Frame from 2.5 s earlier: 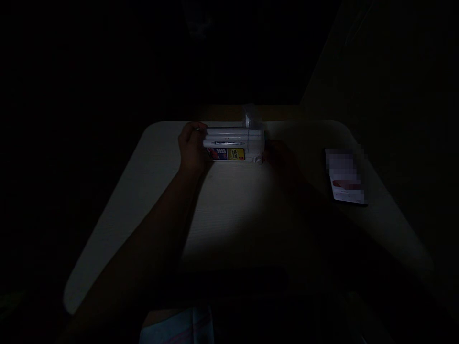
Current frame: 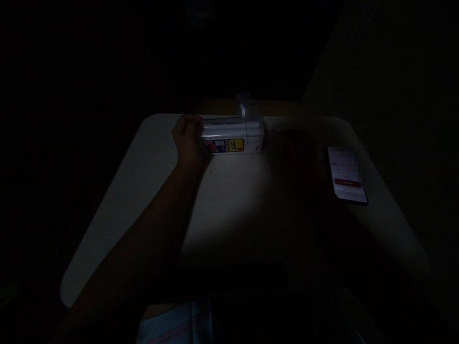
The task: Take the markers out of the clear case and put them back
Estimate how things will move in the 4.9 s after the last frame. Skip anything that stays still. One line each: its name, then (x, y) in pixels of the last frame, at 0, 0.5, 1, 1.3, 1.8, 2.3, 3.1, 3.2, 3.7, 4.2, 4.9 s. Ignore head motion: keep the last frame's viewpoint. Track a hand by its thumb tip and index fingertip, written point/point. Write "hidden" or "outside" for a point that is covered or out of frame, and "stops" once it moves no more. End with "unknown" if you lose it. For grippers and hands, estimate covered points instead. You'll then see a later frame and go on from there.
smartphone with lit screen: (346, 174) (346, 174) (346, 174) (346, 174) (346, 174) (346, 174) (346, 174) (346, 174) (346, 174) (343, 174) (345, 155)
pair of white markers: hidden hidden hidden (247, 143) (250, 146) (265, 147) (288, 151) (289, 151) (297, 145) stops
right hand: (277, 146)/(272, 136) (263, 146)/(256, 140) (268, 144)/(265, 139) (272, 142)/(271, 140) (271, 148)/(267, 137) (275, 147)/(268, 138) (286, 152)/(285, 146) (285, 157)/(280, 146) (293, 147)/(287, 136) (321, 161)/(340, 140) unknown

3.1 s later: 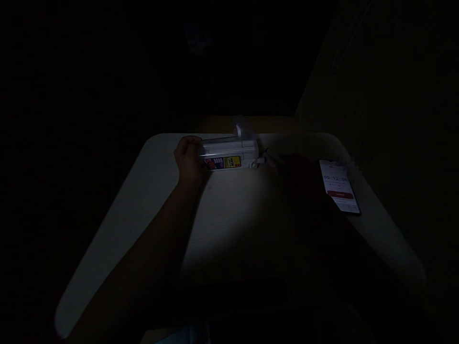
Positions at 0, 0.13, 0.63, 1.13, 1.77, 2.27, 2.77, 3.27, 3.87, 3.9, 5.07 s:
smartphone with lit screen: (339, 186) (339, 186) (339, 186) (335, 186) (335, 168) (336, 157) stops
pair of white markers: (283, 166) (283, 166) (290, 160) (293, 159) (293, 159) (293, 159) hidden hidden hidden hidden hidden
white marker: hidden hidden hidden hidden (241, 160) (241, 158) (261, 161) (267, 161) (279, 157) (281, 160) (290, 160)
right hand: (281, 167)/(279, 161) (279, 172)/(275, 161) (286, 162)/(280, 152) (314, 174)/(330, 154) unknown

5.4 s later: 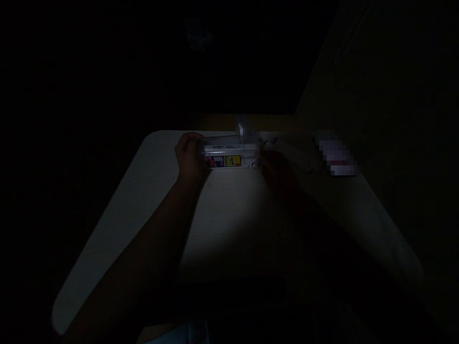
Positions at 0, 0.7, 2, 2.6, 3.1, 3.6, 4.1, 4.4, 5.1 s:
pair of white markers: hidden hidden (247, 160) (251, 160) (254, 160) (259, 161) (275, 159) (288, 155) (288, 160)
left hand: (198, 134)/(201, 140) (199, 139)/(203, 141) stops
right hand: (259, 167)/(252, 156) (259, 164)/(255, 157) (270, 162)/(264, 156) (270, 164)/(261, 153) (272, 164)/(260, 157) (270, 166)/(263, 157) (278, 166)/(265, 156) (283, 157)/(277, 144) (279, 166)/(272, 157)

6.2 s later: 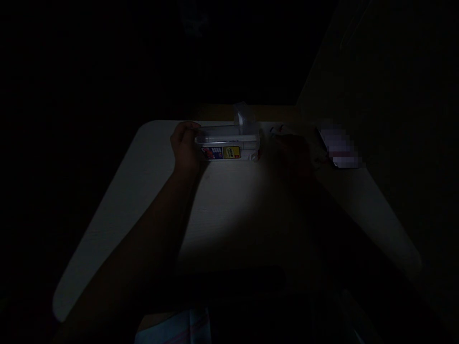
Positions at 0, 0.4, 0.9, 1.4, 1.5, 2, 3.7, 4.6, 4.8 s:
pair of white markers: hidden hidden hidden (238, 145) (240, 145) (257, 147) hidden (301, 140) (301, 140)
right hand: (275, 153)/(270, 139) (261, 154)/(255, 144) (261, 155)/(254, 145) (261, 154)/(253, 152) (262, 152)/(257, 159) (271, 152)/(266, 142) unknown

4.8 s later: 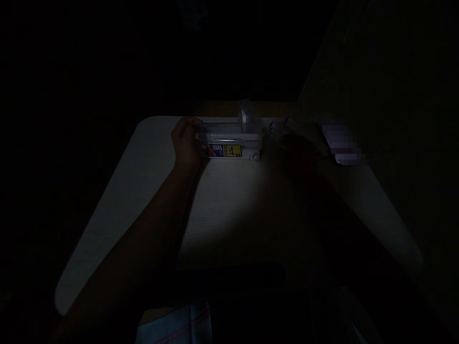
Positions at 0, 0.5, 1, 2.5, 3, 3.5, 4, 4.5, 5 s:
pair of white markers: hidden (235, 142) (251, 144) (286, 142) (287, 147) (288, 147) hidden hidden hidden
pair of white markers: hidden hidden hidden hidden hidden hidden (235, 149) (243, 149) (253, 150)
right hand: (280, 150)/(275, 143) (259, 155)/(251, 146) (271, 149)/(270, 147) (290, 148)/(284, 128) (281, 151)/(276, 145) unknown

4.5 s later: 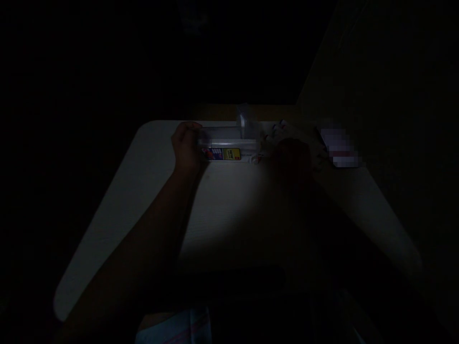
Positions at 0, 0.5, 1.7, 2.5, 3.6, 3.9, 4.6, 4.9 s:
pair of white markers: (242, 153) (252, 153) (281, 148) (284, 156) hidden hidden hidden hidden
white marker: hidden hidden hidden hidden (235, 146) (240, 144) (248, 151) (255, 151)
right hand: (271, 153)/(270, 152) (269, 156)/(264, 149) (284, 150)/(278, 139) (273, 156)/(266, 142) (263, 159)/(258, 158) (269, 156)/(262, 150) (266, 157)/(257, 151) (268, 158)/(261, 149)

